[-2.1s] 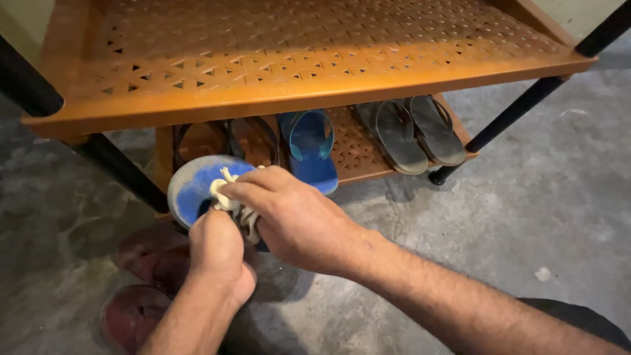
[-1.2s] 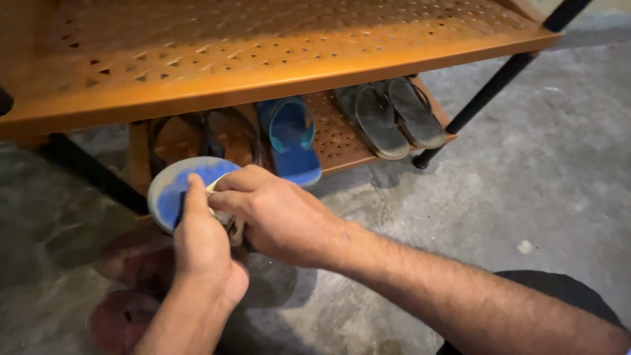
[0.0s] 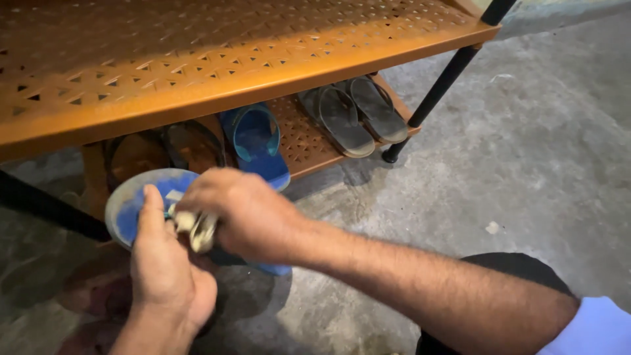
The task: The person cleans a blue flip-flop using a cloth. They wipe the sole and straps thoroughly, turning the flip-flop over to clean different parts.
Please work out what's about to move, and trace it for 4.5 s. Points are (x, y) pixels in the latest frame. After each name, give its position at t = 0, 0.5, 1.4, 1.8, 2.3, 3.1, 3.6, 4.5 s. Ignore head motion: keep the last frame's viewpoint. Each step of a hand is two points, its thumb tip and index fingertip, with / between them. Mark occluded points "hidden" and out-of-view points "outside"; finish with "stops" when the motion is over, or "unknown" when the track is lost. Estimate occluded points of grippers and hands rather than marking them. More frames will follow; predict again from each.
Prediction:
blue flip-flop with teal straps: (175, 202) (188, 216) (164, 219) (193, 243) (167, 241) (199, 216) (210, 210) (202, 225)
cream cleaning cloth: (197, 227) (218, 191) (186, 228) (194, 212) (186, 215) (213, 193) (222, 180) (243, 181)
left hand: (140, 187)/(191, 180) (128, 191)/(196, 186) (138, 195)/(201, 187) (143, 222)/(194, 196) (138, 240)/(184, 189) (128, 252)/(183, 199) (123, 259)/(186, 204) (173, 242)/(197, 223)
right hand: (215, 220)/(186, 205) (230, 204)/(215, 179) (202, 250)/(181, 227) (211, 209)/(190, 197) (210, 224)/(179, 218) (239, 190)/(202, 191) (247, 180)/(213, 182) (250, 183)/(236, 158)

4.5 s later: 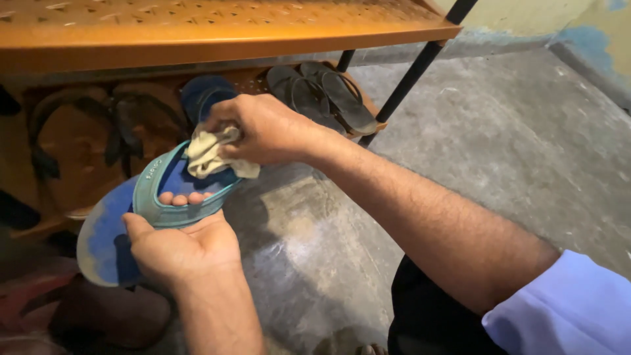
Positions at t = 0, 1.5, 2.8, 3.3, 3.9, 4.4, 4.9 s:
blue flip-flop with teal straps: (163, 202) (162, 202) (142, 193) (157, 189) (154, 186) (160, 177) (187, 187)
cream cleaning cloth: (215, 153) (241, 139) (202, 156) (214, 187) (239, 152) (187, 157) (205, 153)
left hand: (125, 221)/(158, 196) (112, 220)/(152, 212) (115, 195)/(164, 188) (121, 191)/(161, 197) (165, 185)/(158, 181) (215, 174)/(200, 179) (218, 181)/(204, 176)
right hand: (224, 155)/(209, 129) (253, 142)/(242, 122) (212, 167)/(211, 155) (237, 180)/(223, 183) (234, 159)/(240, 138) (188, 166)/(172, 146) (229, 173)/(211, 164)

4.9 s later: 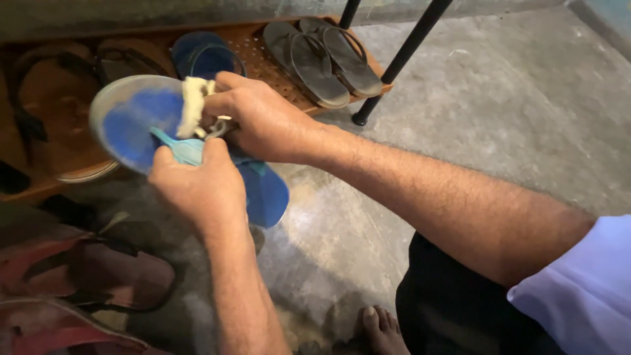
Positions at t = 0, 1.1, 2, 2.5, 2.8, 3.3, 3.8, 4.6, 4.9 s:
blue flip-flop with teal straps: (182, 146) (170, 129) (180, 120) (165, 135) (150, 154) (131, 172) (136, 168) (135, 173) (131, 173)
cream cleaning cloth: (200, 108) (211, 110) (238, 109) (254, 108) (247, 128) (230, 81) (233, 84) (198, 100) (200, 107)
left hand: (215, 140)/(200, 134) (208, 131)/(177, 142) (173, 142)/(205, 158) (193, 122)/(196, 112) (210, 135)/(188, 136) (179, 144)/(150, 149) (187, 142)/(168, 154) (203, 134)/(178, 142) (198, 140)/(157, 144)
right hand: (226, 132)/(206, 121) (221, 111)/(211, 107) (222, 65)/(222, 90) (225, 105)/(232, 109) (220, 124)/(224, 129) (222, 93)/(226, 59) (257, 82)/(247, 49) (220, 91)/(189, 77) (223, 96)/(195, 83)

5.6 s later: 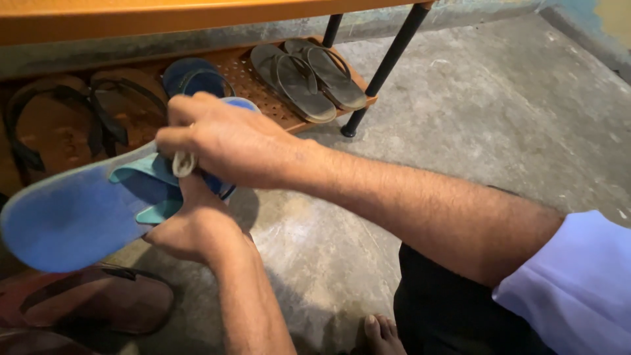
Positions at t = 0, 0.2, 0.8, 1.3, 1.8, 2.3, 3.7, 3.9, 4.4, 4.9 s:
blue flip-flop with teal straps: (118, 197) (119, 199) (117, 201) (124, 201) (126, 199) (135, 213) (132, 216) (128, 215) (135, 199) (130, 199)
cream cleaning cloth: (183, 162) (220, 111) (214, 119) (174, 146) (167, 146) (92, 189) (182, 151) (190, 168) (199, 152) (196, 148)
left hand: (179, 160)/(154, 167) (165, 169)/(129, 184) (171, 176)/(138, 195) (193, 162)/(149, 185) (207, 170)/(147, 194) (218, 176)/(178, 190) (187, 171)/(166, 203) (186, 168)/(158, 204) (203, 171)/(163, 196) (205, 169)/(161, 191)
right hand: (189, 156)/(172, 149) (231, 108)/(213, 85) (222, 124)/(208, 97) (171, 159)/(148, 138) (180, 144)/(154, 137) (117, 176)/(82, 175) (183, 140)/(169, 127) (184, 173)/(221, 160) (199, 163)/(179, 147) (200, 156)/(186, 141)

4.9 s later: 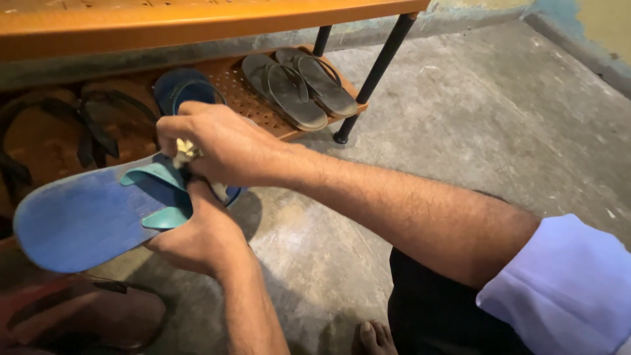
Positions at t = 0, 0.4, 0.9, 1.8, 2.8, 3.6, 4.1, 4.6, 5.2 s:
blue flip-flop with teal straps: (120, 207) (111, 211) (119, 195) (115, 201) (174, 170) (134, 136) (163, 154) (187, 162) (174, 185)
cream cleaning cloth: (187, 154) (215, 179) (173, 146) (220, 141) (183, 150) (162, 165) (194, 184) (215, 154) (190, 168)
left hand: (197, 175)/(153, 198) (147, 180)/(117, 202) (200, 170)/(173, 188) (180, 178)/(147, 199) (246, 167)/(183, 192) (249, 167)/(199, 186) (236, 170)/(185, 196) (229, 184)/(197, 192) (206, 177)/(206, 180)
right hand: (192, 162)/(178, 148) (214, 168)/(217, 156) (197, 159)/(175, 145) (218, 135)/(212, 125) (167, 139)/(153, 132) (154, 159)/(142, 159) (192, 177)/(184, 174) (211, 150)/(215, 126) (182, 159)/(180, 153)

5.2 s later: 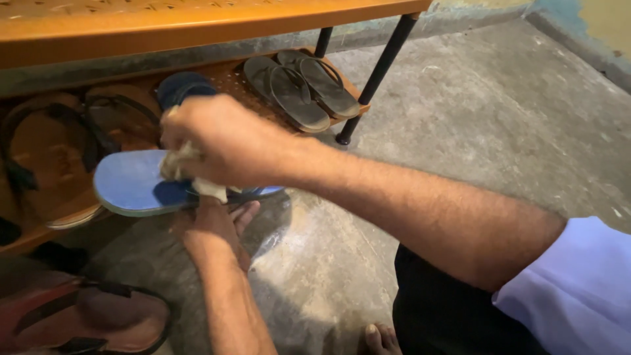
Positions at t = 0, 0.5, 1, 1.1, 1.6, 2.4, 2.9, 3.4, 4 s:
blue flip-flop with teal straps: (173, 187) (153, 179) (155, 200) (164, 196) (174, 183) (169, 177) (170, 178) (167, 170) (181, 184)
cream cleaning cloth: (189, 170) (179, 163) (151, 167) (173, 156) (251, 134) (251, 129) (244, 130) (253, 117) (230, 117)
left hand: (206, 179)/(205, 182) (191, 184)/(208, 171) (197, 182)/(208, 177) (193, 189)/(206, 186) (198, 196)/(198, 178) (197, 197)/(189, 174) (201, 204)/(193, 175) (192, 203)/(190, 171) (193, 215)/(189, 182)
right hand: (181, 161)/(179, 155) (193, 165)/(175, 157) (168, 167)/(159, 159) (178, 143)/(175, 134) (237, 121)/(243, 126) (252, 125)/(251, 113) (234, 122)/(240, 119) (256, 114)/(258, 101) (230, 113)/(222, 101)

